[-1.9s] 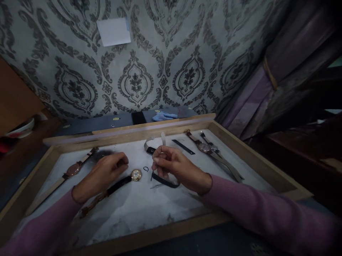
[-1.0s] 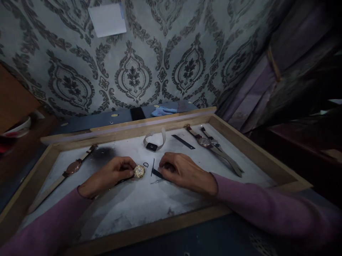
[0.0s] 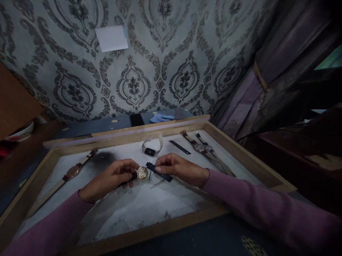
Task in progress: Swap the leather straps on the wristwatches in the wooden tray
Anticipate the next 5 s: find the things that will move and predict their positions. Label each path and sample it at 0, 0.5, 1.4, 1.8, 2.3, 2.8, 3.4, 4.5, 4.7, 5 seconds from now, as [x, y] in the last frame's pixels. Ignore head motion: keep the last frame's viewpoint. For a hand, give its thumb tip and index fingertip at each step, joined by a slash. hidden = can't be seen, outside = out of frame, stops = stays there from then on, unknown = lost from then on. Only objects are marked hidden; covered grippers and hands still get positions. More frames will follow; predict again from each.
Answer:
gold watch with black strap and gold clasp: [141, 173] [132, 181] [137, 182] [138, 183] [137, 184] [136, 185] [139, 185] hidden hidden [137, 182]
curved black leather strap: [159, 172] [157, 175] [158, 185] [158, 186] [159, 192] [170, 200] stops
left hand: [137, 176]/[141, 172] [139, 175]/[139, 176] [139, 180]/[141, 179] [141, 184]/[143, 181] [140, 184]/[140, 182] [142, 184]/[139, 186] [146, 177]/[148, 180] [145, 180]/[145, 188] [145, 180]/[145, 188] [139, 183]/[139, 181]
right hand: [153, 170]/[156, 172] [153, 174]/[156, 176] [154, 188]/[157, 189] [154, 189]/[156, 189] [157, 191]/[157, 194] [160, 182]/[155, 186] [152, 184]/[154, 173] [151, 186]/[152, 186] stops

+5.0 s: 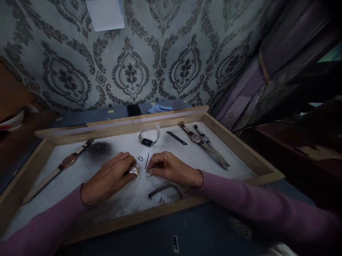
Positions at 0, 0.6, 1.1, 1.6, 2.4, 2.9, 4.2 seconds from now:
gold watch with black strap and gold clasp: [133, 171] [132, 171] [135, 167] [135, 167] [137, 168] [134, 160] [136, 162]
left hand: [136, 172]/[136, 170] [140, 170]/[138, 172] [142, 164]/[141, 167] [141, 164]/[141, 168] [145, 167]/[142, 171] [139, 155]/[138, 159] [141, 157]/[142, 158]
right hand: [147, 173]/[148, 175] [144, 168]/[142, 171] [142, 164]/[144, 169] [144, 164]/[146, 169] [143, 164]/[146, 168] [144, 158]/[141, 163] [145, 160]/[142, 164]

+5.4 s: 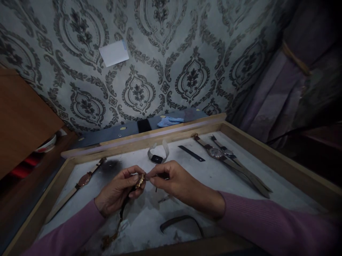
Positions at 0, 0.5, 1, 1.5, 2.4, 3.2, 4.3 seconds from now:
gold watch with black strap and gold clasp: [139, 181] [133, 170] [129, 170] [132, 173] stops
left hand: [142, 176]/[143, 176] [135, 165]/[136, 163] [132, 164]/[132, 165] stops
right hand: [149, 180]/[143, 184] [144, 166]/[135, 170] [141, 167]/[133, 173] [143, 169]/[134, 175] [142, 168]/[136, 174] [142, 169]/[137, 170] [141, 169]/[138, 171]

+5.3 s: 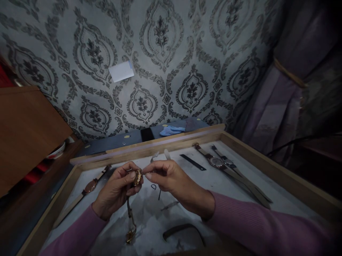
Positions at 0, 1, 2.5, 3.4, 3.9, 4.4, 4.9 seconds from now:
gold watch with black strap and gold clasp: [137, 179] [138, 178] [139, 182] [139, 183] [140, 184] stops
left hand: [140, 172]/[137, 172] [141, 174]/[139, 174] [142, 177]/[140, 178] [143, 178]/[142, 178] stops
right hand: [144, 175]/[142, 177] [146, 174]/[145, 176] [146, 179]/[147, 184] [146, 181]/[148, 187] [141, 183]/[149, 185] [138, 184]/[147, 185] [143, 182]/[145, 177]

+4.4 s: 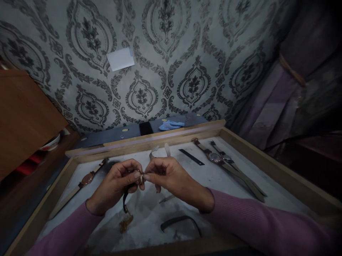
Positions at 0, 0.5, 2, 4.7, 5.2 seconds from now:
gold watch with black strap and gold clasp: [139, 179] [138, 179] [138, 181] [140, 185] [141, 190]
curved black leather strap: [181, 218] [181, 218] [181, 218] [181, 218] [170, 214]
left hand: [143, 173]/[142, 174] [143, 173]/[142, 173] [149, 183]/[148, 185] [149, 188]/[146, 182] [148, 193]/[146, 186]
right hand: [139, 178]/[147, 178] [143, 176]/[145, 171] [140, 177]/[143, 176] outside [179, 213]/[181, 220]

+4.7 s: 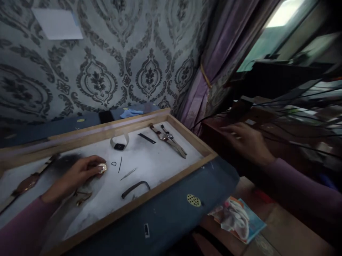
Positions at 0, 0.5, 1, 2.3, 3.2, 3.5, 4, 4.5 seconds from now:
gold watch with black strap and gold clasp: [102, 169] [103, 173] [99, 166] [92, 164] [90, 167] [95, 166] [97, 164] [99, 165]
curved black leather strap: [136, 186] [129, 183] [111, 151] [109, 154] [110, 162] [111, 161] [108, 162] [108, 163]
left hand: [109, 169]/[108, 166] [109, 173]/[108, 168] [102, 165]/[104, 163] [98, 156]/[98, 159] [101, 160]/[99, 161] [105, 163]/[103, 163] [103, 161]/[106, 156] [105, 163]/[105, 157]
right hand: [218, 130]/[215, 130] [136, 180]/[137, 184] [114, 155]/[115, 157] [120, 152]/[109, 151] [114, 164]/[108, 160] [103, 166]/[105, 169] [103, 162]/[108, 164] [103, 164]/[108, 164]

